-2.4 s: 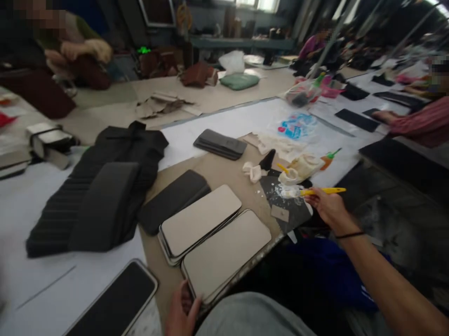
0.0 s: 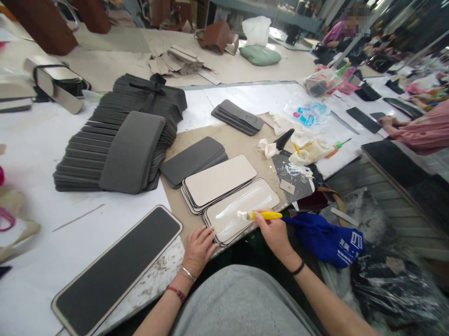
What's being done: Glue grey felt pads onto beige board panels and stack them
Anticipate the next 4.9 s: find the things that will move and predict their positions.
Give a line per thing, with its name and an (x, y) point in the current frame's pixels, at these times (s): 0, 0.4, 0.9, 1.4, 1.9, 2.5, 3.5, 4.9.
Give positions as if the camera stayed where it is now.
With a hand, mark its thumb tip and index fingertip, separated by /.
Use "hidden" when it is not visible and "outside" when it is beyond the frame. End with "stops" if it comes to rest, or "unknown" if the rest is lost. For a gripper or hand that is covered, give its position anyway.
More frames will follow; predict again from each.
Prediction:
yellow glue brush: (261, 216) (254, 200) (285, 186) (247, 220) (240, 221) (292, 199) (253, 207) (254, 161)
left hand: (215, 243)/(216, 234) (216, 243)/(216, 234) (216, 242)/(216, 233) (216, 243)/(217, 233) (216, 242)/(217, 234) (217, 242)/(219, 233) (217, 242)/(219, 233) (196, 199)/(190, 200)
right hand: (256, 214)/(254, 214) (246, 200)/(245, 201) (282, 185)/(279, 187) (243, 221)/(239, 220) (241, 215)/(237, 216) (285, 198)/(283, 198) (248, 207)/(246, 208) (254, 164)/(253, 164)

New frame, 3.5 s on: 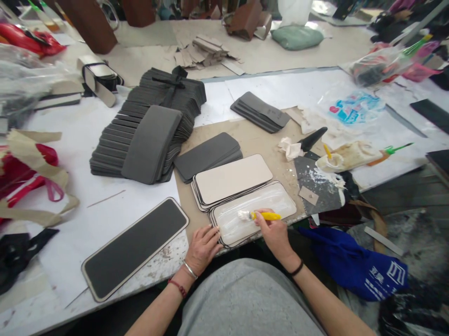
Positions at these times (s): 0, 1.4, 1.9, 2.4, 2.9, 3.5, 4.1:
yellow glue brush: (261, 216) (270, 163) (270, 167) (270, 172) (231, 151) (220, 140) (372, 100)
grey felt pad: (206, 155) (206, 155) (206, 155) (206, 155) (218, 149) (211, 150) (260, 150)
left hand: (219, 244)/(222, 235) (203, 197)/(197, 197) (203, 200)/(204, 199) (189, 172)/(182, 170) (196, 162)/(196, 159) (206, 156)/(200, 154) (199, 148)/(210, 147)
right hand: (255, 215)/(254, 215) (269, 167)/(268, 166) unknown

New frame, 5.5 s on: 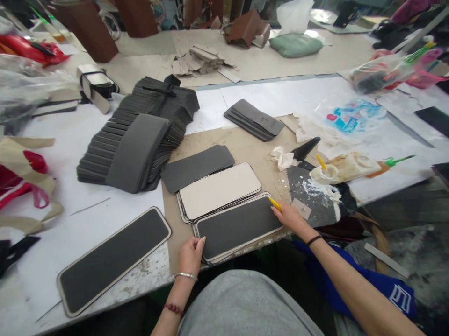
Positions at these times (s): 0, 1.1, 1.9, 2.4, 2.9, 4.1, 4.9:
yellow glue brush: (276, 204) (278, 200) (284, 209) (289, 215) (290, 216) (284, 220) (277, 228)
grey felt pad: (239, 227) (239, 226) (239, 227) (239, 228) (235, 230) (234, 231) (217, 234)
beige board panel: (239, 229) (239, 229) (239, 229) (240, 232) (235, 234) (233, 235) (212, 240)

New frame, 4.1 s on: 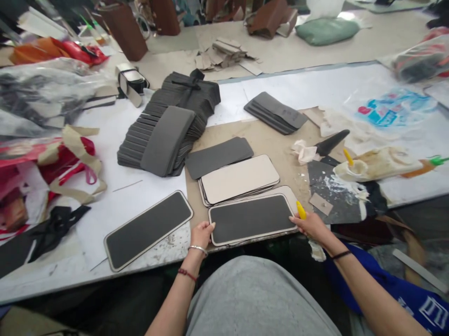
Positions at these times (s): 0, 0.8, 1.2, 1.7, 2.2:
yellow glue brush: (302, 213) (296, 216) (203, 205) (191, 203) (185, 202)
grey felt pad: (251, 218) (234, 218) (148, 230) (142, 231) (132, 236)
beige board panel: (251, 220) (236, 220) (152, 231) (145, 232) (134, 237)
left hand: (217, 222)/(212, 230) (193, 227)/(192, 231) (107, 254)/(109, 256) (100, 252)/(103, 255) unknown
right hand: (290, 217)/(294, 221) (280, 217)/(285, 219) (193, 211)/(199, 213) (183, 210)/(187, 212) (180, 207)/(185, 208)

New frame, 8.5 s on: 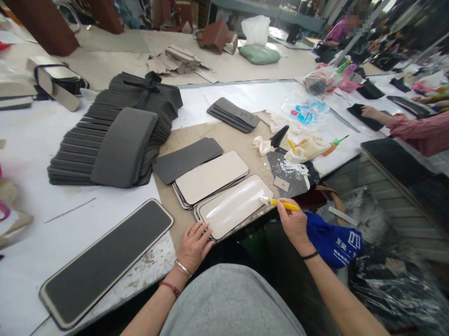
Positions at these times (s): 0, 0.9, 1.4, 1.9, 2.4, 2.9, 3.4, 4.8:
yellow glue brush: (281, 203) (241, 218) (275, 186) (246, 191) (276, 184) (254, 185) (250, 183) (222, 200)
right hand: (279, 203)/(277, 202) (238, 219)/(235, 218) (273, 185)/(272, 186) (245, 189)/(245, 190) (272, 186)/(271, 187) (252, 180)/(251, 184) (247, 179)/(247, 181) (222, 195)/(220, 199)

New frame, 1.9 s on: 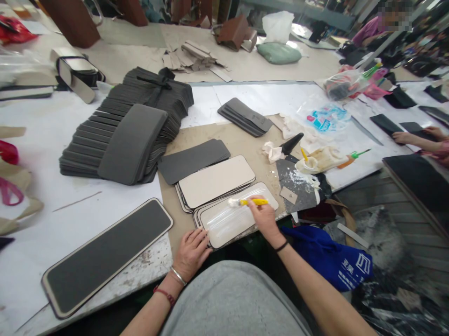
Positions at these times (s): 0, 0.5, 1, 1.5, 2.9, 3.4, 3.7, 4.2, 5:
yellow glue brush: (249, 202) (282, 198) (259, 198) (254, 193) (223, 210) (258, 170) (246, 167) (221, 147) (208, 137)
grey felt pad: (194, 160) (194, 160) (194, 160) (194, 160) (194, 160) (194, 160) (194, 160) (193, 160) (186, 154)
left hand: (209, 246)/(211, 238) (210, 246)/(212, 238) (208, 246)/(211, 237) (209, 245)/(211, 238) (207, 246)/(210, 238) (202, 227)/(199, 219) (196, 201)/(186, 197) (189, 198)/(179, 191) (205, 177)/(204, 176)
right hand: (249, 200)/(248, 200) (278, 200)/(277, 200) (257, 193)/(255, 196) (252, 189)/(251, 191) (223, 205)/(222, 208) (255, 171)/(254, 173) (244, 174)/(250, 171) (218, 152)/(225, 151) (213, 141)/(212, 138)

